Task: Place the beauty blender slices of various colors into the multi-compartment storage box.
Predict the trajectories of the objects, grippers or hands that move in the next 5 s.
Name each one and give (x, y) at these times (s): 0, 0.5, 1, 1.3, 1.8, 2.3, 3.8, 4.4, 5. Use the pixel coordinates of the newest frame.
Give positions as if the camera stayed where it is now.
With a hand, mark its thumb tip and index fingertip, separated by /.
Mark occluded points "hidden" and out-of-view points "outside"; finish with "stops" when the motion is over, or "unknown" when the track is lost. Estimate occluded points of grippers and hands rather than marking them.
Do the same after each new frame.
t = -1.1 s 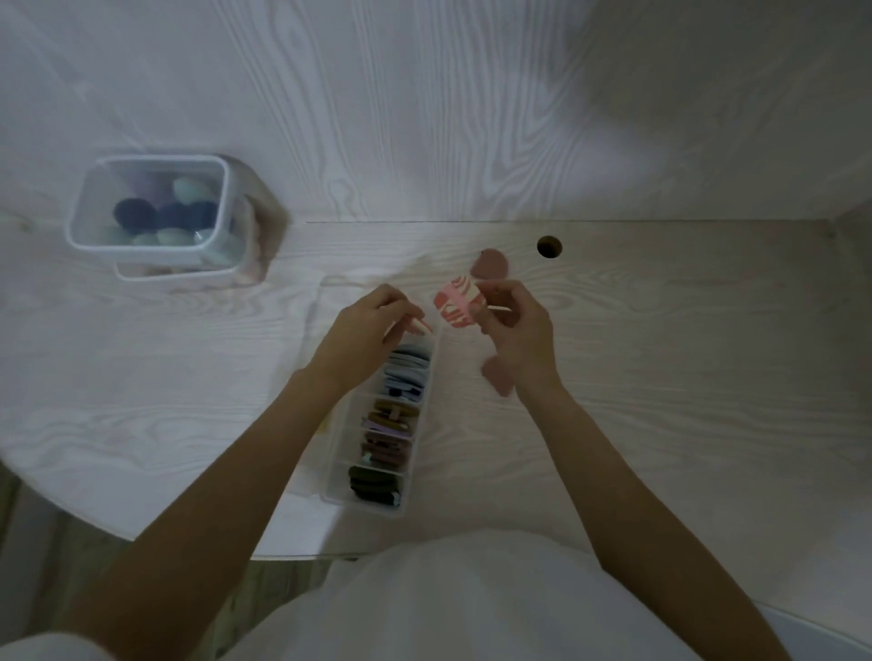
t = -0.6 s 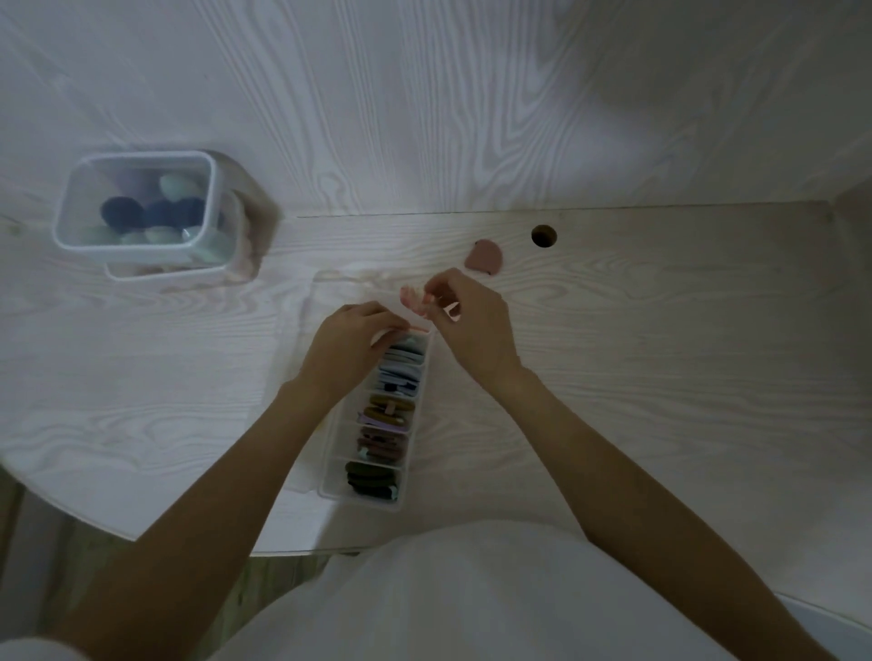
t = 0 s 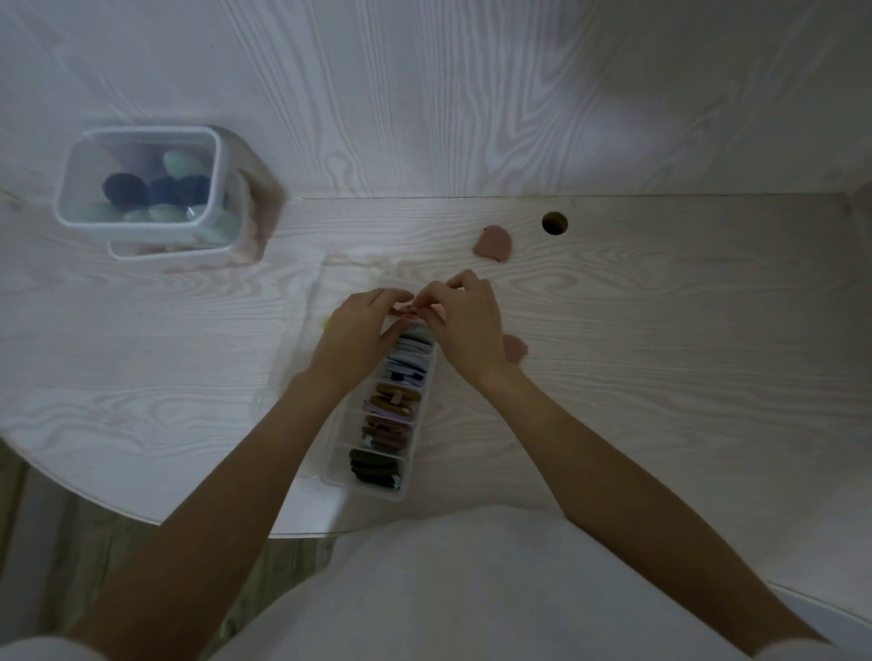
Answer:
pink and white marbled sponge slice: (411, 312) (425, 313) (428, 316) (433, 320) (443, 326) (441, 327) (509, 319) stops
dusty pink sponge slice: (514, 349) (506, 355) (411, 290) (412, 302) hidden hidden hidden hidden hidden
dusty pink sponge slice: (493, 244) (493, 244) (493, 244) (493, 244) (494, 246) (426, 283) (423, 311) hidden hidden
clear compartment box with yellow handle: (391, 397) (391, 397) (391, 397) (391, 397) (391, 397) (391, 397) (391, 397) (417, 390) (471, 373)
left hand: (406, 319)/(407, 300) (411, 318)/(407, 312) (409, 317)/(405, 313) (409, 317)/(409, 310) (407, 317)/(415, 307) (411, 314)/(416, 309) (403, 325)/(409, 309) (322, 331)/(317, 319) (500, 420)/(459, 348)
right hand: (421, 307)/(419, 302) (496, 356)/(502, 339) (409, 288)/(421, 295) (416, 303)/(414, 300) (508, 237)/(510, 221) (425, 281)/(432, 283) (434, 312)/(430, 313) (491, 299)/(497, 312) (547, 340)/(571, 296)

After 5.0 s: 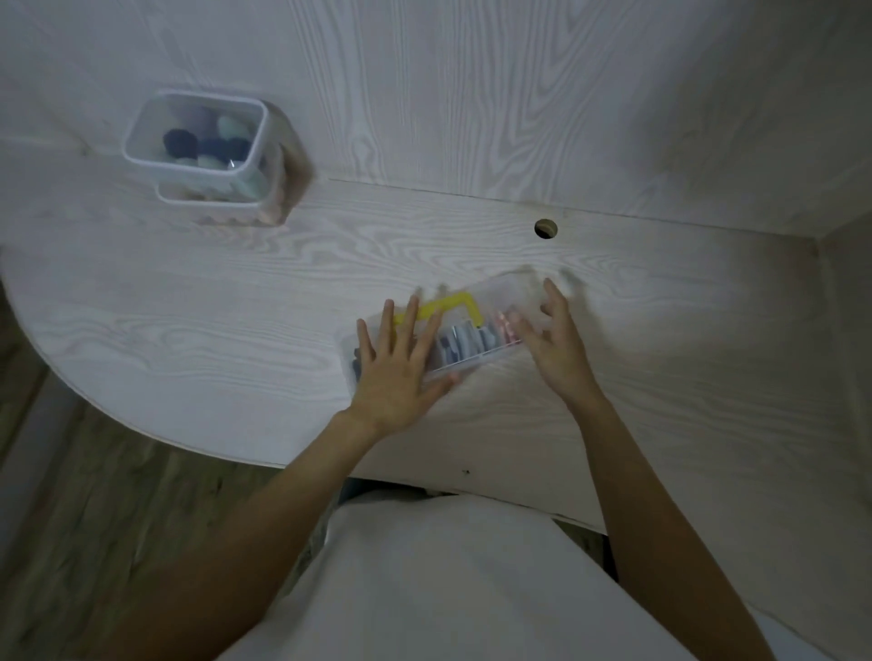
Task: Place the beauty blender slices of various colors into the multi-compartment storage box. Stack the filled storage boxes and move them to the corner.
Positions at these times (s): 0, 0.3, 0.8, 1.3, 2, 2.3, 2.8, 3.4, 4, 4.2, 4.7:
clear compartment box with yellow handle: (447, 334) (447, 332) (459, 326) (639, 295) (738, 240) (750, 238) (750, 238) (750, 238) (750, 238) (750, 238) hidden
stacked clear tubs of makeup sponges: (204, 154) (204, 154) (204, 154) (204, 154) (204, 154) (204, 154) (204, 154) (233, 161) (327, 203) (454, 252) (772, 251)
left hand: (463, 370)/(439, 309) (456, 364)/(440, 316) (390, 336)/(365, 327) (588, 279)/(564, 278) (708, 240)/(683, 233) (683, 247)/(677, 229) (214, 247)/(217, 243) (139, 145)/(163, 160) (229, 182)/(230, 183) (384, 225)/(375, 227) (741, 239)/(699, 241)
right hand: (515, 310)/(544, 280) (474, 339)/(506, 283) (504, 329)/(547, 285) (689, 323)/(736, 296) (781, 275)/(833, 249) (783, 269)/(811, 247) (365, 251)/(363, 238) (238, 143)/(257, 143) (354, 220)/(366, 210) (496, 291)/(496, 280) outside/(871, 295)

